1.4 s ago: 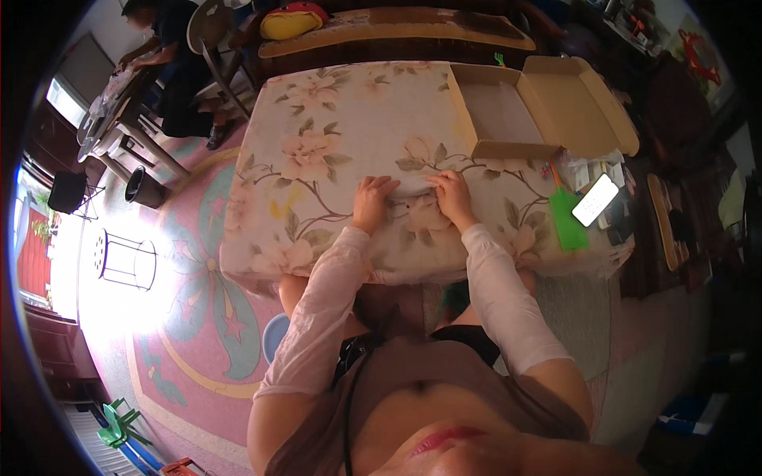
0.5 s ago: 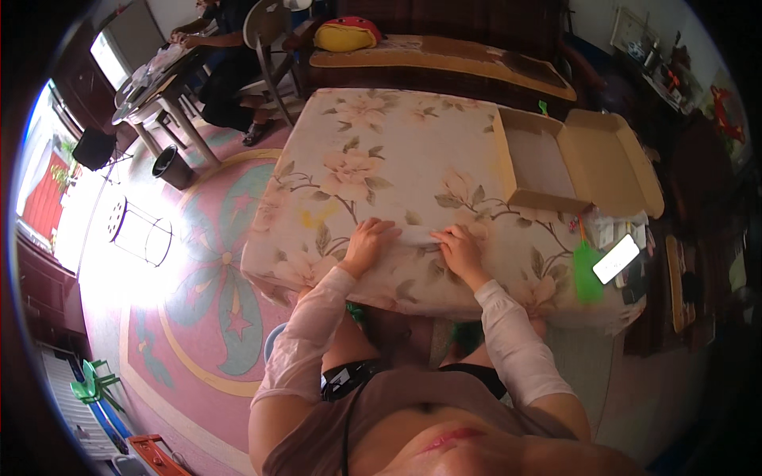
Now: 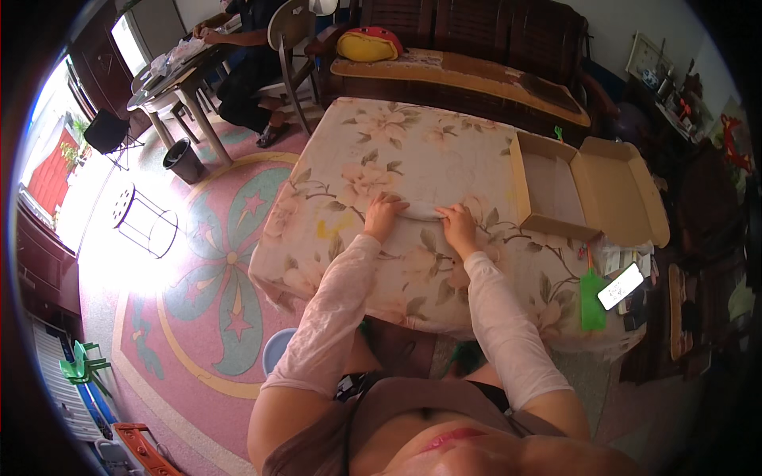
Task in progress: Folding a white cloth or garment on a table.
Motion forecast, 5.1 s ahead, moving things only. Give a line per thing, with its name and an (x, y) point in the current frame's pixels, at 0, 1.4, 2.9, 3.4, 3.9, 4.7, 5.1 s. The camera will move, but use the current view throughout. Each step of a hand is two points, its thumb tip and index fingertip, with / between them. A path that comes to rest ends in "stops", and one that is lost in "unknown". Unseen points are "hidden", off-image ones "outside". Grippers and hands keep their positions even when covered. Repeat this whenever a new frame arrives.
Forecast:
white cloth: (420, 212) (410, 235) (421, 266) (441, 248) (429, 269) (427, 236) (417, 269)
red and white medicine box: hidden (289, 88) (275, 215) (275, 247) (283, 248) (284, 259) (300, 261)
left hand: (397, 213)/(406, 207) (375, 228)/(382, 216) (261, 235)/(282, 215) (259, 272)/(273, 246) (268, 275)/(283, 246) (302, 287)/(273, 250) (323, 289)/(279, 251)
right hand: (444, 222)/(437, 211) (420, 250)/(416, 235) (429, 278)/(423, 269) (453, 254)/(449, 244) (439, 284)/(431, 275) (433, 243)/(430, 232) (427, 283)/(421, 273)

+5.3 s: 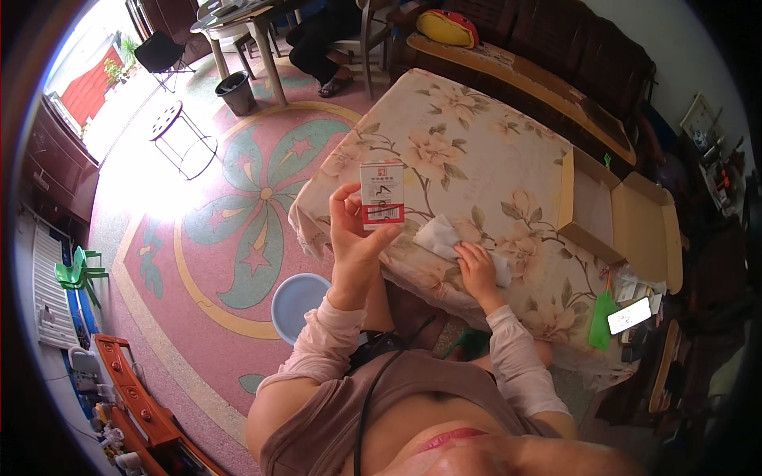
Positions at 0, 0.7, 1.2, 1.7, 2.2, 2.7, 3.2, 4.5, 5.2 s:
white cloth: (454, 245) (459, 217) (455, 247) (453, 245) (459, 231) (494, 249) (494, 249) (470, 207) (469, 207)
red and white medicine box: (382, 195) (383, 196) (379, 205) (378, 203) (378, 215) (424, 237) (408, 264) (389, 263) (394, 264)
left hand: (401, 228)/(360, 183) (400, 228)/(356, 184) (391, 223)/(353, 207) (386, 225)/(373, 218) (390, 239)/(399, 253) (417, 268)/(433, 278) (393, 273)/(398, 227) (400, 292)/(382, 236) (404, 295)/(388, 240)
right hand: (460, 262)/(457, 249) (464, 230)/(464, 216) (459, 268)/(458, 254) (460, 261)/(459, 248) (463, 244)/(464, 231) (451, 241)/(445, 207) (427, 253)/(422, 227) (477, 221)/(474, 205) (477, 222)/(474, 205)

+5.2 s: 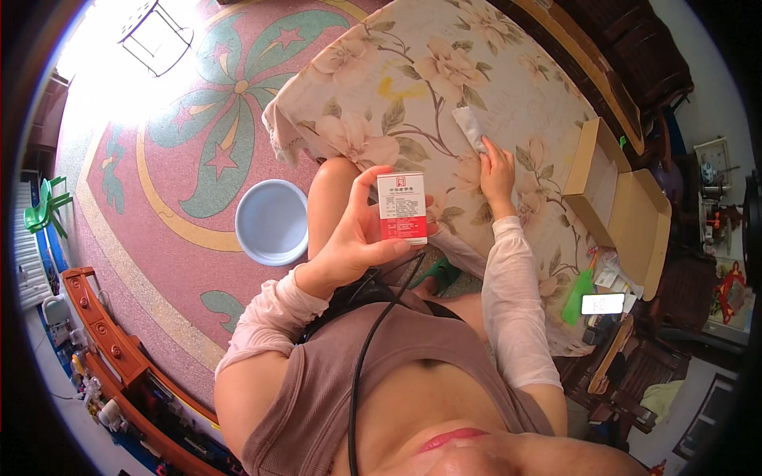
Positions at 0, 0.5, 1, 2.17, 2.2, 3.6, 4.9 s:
red and white medicine box: (402, 208) (402, 209) (402, 208) (399, 197) (399, 197) (359, 174) (371, 14)
left hand: (408, 247)/(394, 168) (407, 246)/(393, 169) (409, 245)/(393, 168) (407, 232)/(384, 155) (406, 231)/(383, 155) (380, 206)/(351, 130) (376, 33)/(352, 5)

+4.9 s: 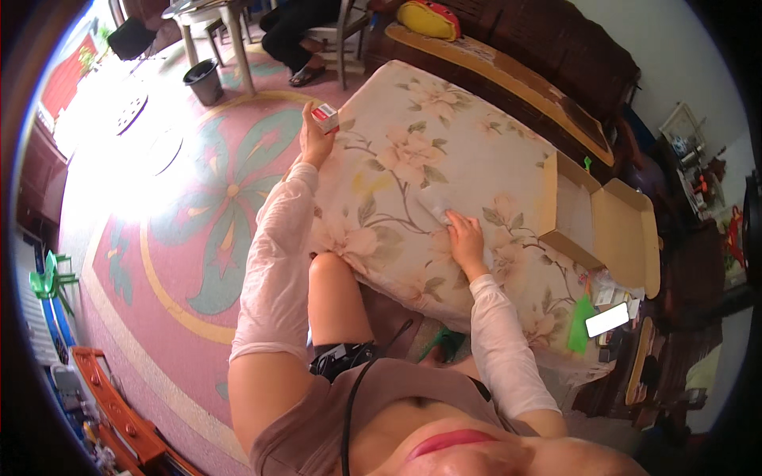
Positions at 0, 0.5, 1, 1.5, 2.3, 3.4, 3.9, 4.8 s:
white cloth: (448, 219) (438, 219) (440, 235) (433, 236) stops
red and white medicine box: (325, 118) (329, 133) (329, 133) (314, 122) (263, 163) stops
left hand: (334, 133)/(308, 109) (374, 197)/(372, 174) (416, 240)/(422, 227) (330, 143)/(311, 120) (248, 203)/(248, 200) (327, 194)/(333, 179) (380, 259)/(390, 250) (358, 367)/(347, 378)
right hand: (450, 229)/(447, 214) (440, 234)/(437, 219) (447, 257)/(444, 239) (458, 266)/(455, 250) (475, 276)/(471, 260) (467, 267)/(465, 251) stops

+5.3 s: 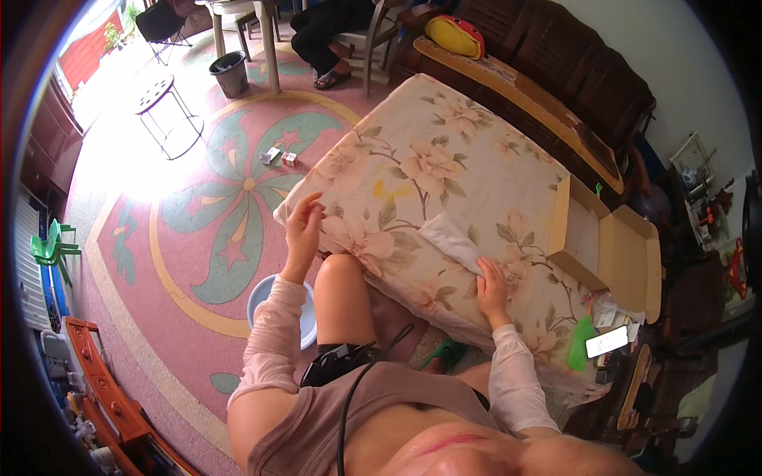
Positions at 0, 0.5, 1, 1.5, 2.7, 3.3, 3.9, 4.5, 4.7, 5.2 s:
red and white medicine box: (289, 158) (289, 158) (289, 158) (289, 158) (289, 158) (292, 161) (278, 161) (305, 152) (366, 213) (479, 331)
left hand: (320, 210)/(322, 196) (317, 224)/(320, 215) (320, 230)/(323, 221) (317, 236)/(321, 227) (277, 184)/(277, 174) (289, 175)/(291, 170) (277, 183)/(275, 167) (321, 186)/(295, 162) (369, 230)/(345, 197) (446, 309)/(446, 272)
right hand: (480, 279)/(479, 263) (480, 279)/(480, 262) (478, 277)/(479, 261) (470, 273)/(475, 257) (366, 199)/(356, 182) (362, 191)/(352, 182) (351, 185)/(342, 172) (350, 186)/(345, 154) (392, 234)/(399, 180) (461, 311)/(487, 269)

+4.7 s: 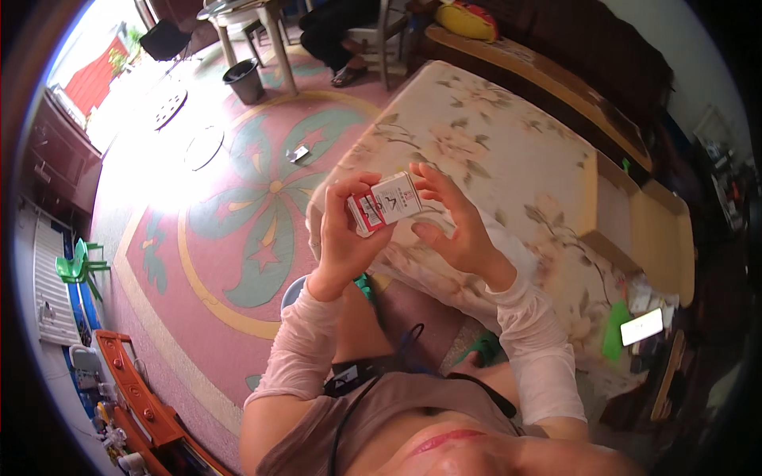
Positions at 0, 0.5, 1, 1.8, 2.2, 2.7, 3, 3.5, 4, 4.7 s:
white cloth: (510, 248) (510, 248) (510, 248) (510, 248) (499, 237) (489, 227) (497, 244) (495, 253) (500, 232) (498, 235)
red and white medicine box: (385, 203) (510, 327) (518, 311) (533, 276) (523, 267) (484, 244) (482, 239) (455, 210) (371, 134) hidden
left hand: (394, 222)/(366, 190) (476, 299)/(473, 261) (482, 292)/(480, 252) (502, 284)/(502, 233) (493, 277)/(490, 228) (463, 262)/(453, 210) (462, 257)/(452, 207) (441, 225)/(424, 189) (377, 148)/(356, 140) (408, 74)/(391, 76)
right hand: (417, 225)/(420, 169) (492, 301)/(516, 256) (499, 295)/(525, 250) (516, 280)/(540, 235) (502, 246)/(508, 215) (493, 230)/(492, 217) (507, 266)/(507, 253) (502, 276)/(499, 258) (503, 253)/(504, 234) (501, 258)/(502, 238)

